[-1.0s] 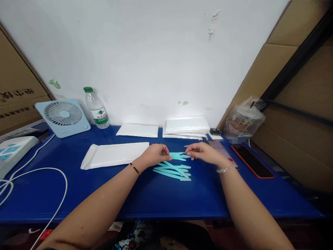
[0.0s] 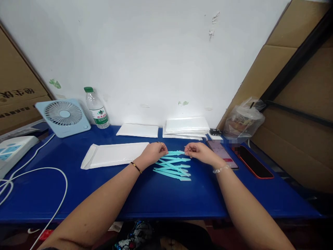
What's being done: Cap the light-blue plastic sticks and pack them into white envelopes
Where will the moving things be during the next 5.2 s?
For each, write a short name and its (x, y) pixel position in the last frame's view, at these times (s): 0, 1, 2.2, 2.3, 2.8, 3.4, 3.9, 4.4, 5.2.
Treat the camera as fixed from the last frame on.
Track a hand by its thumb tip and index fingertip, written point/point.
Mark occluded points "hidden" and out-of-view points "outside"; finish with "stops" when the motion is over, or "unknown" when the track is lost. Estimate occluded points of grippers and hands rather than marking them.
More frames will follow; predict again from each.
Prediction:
left hand: (168, 153)/(166, 154) (162, 150)/(162, 153) (171, 156)/(169, 151) (171, 159)/(169, 158) (168, 156)/(168, 155) (171, 157)/(171, 152) (170, 153)/(170, 150) (175, 158)/(172, 145) (176, 184)/(175, 150)
right hand: (186, 154)/(186, 155) (190, 144)/(191, 143) (194, 148)/(192, 145) (195, 148)/(193, 147) (198, 150)/(197, 150) (186, 159)/(183, 154) (183, 154)/(184, 154) (184, 155)/(182, 155) (180, 176)/(174, 148)

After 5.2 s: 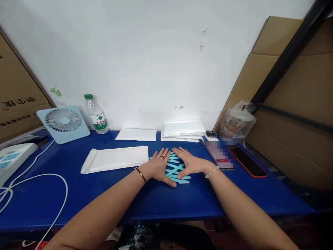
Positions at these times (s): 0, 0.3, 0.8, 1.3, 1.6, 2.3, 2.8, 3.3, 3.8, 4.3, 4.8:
white padded envelope: (116, 158) (116, 158) (116, 158) (116, 158) (116, 158) (117, 159) (151, 140) (162, 159) (166, 161) (165, 151) (165, 154)
bunch of light-blue plastic sticks: (174, 167) (174, 175) (175, 177) (174, 169) (173, 165) (205, 172) (191, 165) (199, 165) (207, 154) (190, 136) hidden
left hand: (175, 185)/(173, 152) (173, 179)/(176, 168) (174, 179)/(174, 172) (184, 167)/(182, 172) (185, 166)/(178, 171) (137, 154)/(134, 146) (138, 136)/(137, 134) (169, 180)/(172, 141) (174, 169)/(176, 152) (176, 155)/(174, 140) (163, 148)/(174, 139)
right hand: (179, 178)/(172, 150) (180, 181)/(174, 168) (185, 178)/(180, 172) (162, 159)/(166, 165) (168, 160)/(161, 146) (194, 160)/(194, 160) (179, 155)/(182, 153) (185, 156)/(196, 160) (214, 139)/(210, 146) (183, 132)/(182, 127) (177, 147)/(169, 120)

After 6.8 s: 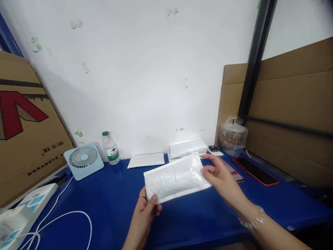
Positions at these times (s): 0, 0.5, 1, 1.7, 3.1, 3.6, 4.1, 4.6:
white padded envelope: (177, 178) (147, 157) stops
white padded envelope: (187, 147) (187, 147) (187, 147) (186, 146) (186, 178) (182, 194) (187, 192) (183, 177)
left hand: (155, 193)/(151, 183) (132, 161)/(129, 158) (161, 161)/(159, 154) (162, 161)/(160, 154) (176, 192)/(171, 168) (168, 210)/(164, 195) (178, 209)/(174, 187) (178, 181)/(179, 171)
right hand: (203, 169)/(200, 161) (163, 156)/(161, 156) (174, 149)/(169, 143) (197, 148)/(193, 145) (197, 171)/(198, 168) (205, 198)/(204, 200) (213, 188)/(206, 188) (207, 170)/(198, 171)

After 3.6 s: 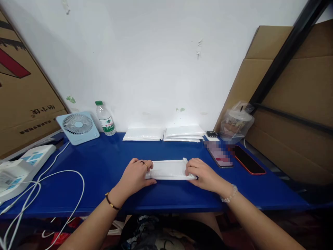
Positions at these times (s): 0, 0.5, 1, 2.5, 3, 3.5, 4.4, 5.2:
white padded envelope: (169, 169) (174, 169) (172, 156) (121, 157) stops
bunch of light-blue plastic sticks: hidden hidden hidden (170, 165) (175, 158) stops
left hand: (154, 181)/(151, 169) (162, 181)/(162, 163) (166, 158)/(169, 150) (157, 158)/(153, 146) (178, 167)/(175, 154) (171, 155)/(171, 155) (173, 155)/(170, 156) (171, 157)/(169, 157)
right hand: (189, 176)/(188, 178) (200, 169)/(193, 168) (197, 153)/(188, 152) (182, 152)/(182, 157) (177, 161)/(179, 151) (181, 153)/(182, 153) (185, 155)/(187, 155) (188, 158)/(189, 157)

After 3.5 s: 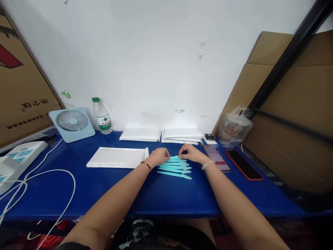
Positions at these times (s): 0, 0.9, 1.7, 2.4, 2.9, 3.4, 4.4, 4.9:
left hand: (169, 158)/(169, 158) (170, 158)/(168, 158) (168, 160)/(166, 160) (170, 163)/(167, 163) (170, 165)/(167, 162) (168, 160)/(164, 157) (170, 169)/(168, 166) (166, 161)/(163, 160)
right hand: (179, 156)/(180, 156) (183, 158)/(185, 158) (186, 161)/(187, 160) (184, 164)/(186, 162) (187, 164)/(189, 162) (189, 159)/(190, 158) (187, 169)/(188, 166) (190, 159)/(193, 158)

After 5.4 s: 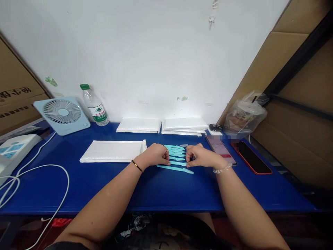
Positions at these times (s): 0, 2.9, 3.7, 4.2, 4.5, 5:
small clear plastic cap: hidden hidden (201, 165) (201, 165) (197, 165) (187, 147)
left hand: (171, 166)/(167, 163) (168, 156)/(170, 154) (161, 152)/(160, 152) (169, 163)/(167, 163) (171, 156)/(173, 146) (170, 157)/(169, 155)
right hand: (187, 168)/(190, 165) (202, 155)/(197, 153) (184, 150)/(184, 152) (188, 160)/(186, 158) (198, 167)/(198, 164) (187, 146)/(188, 146)

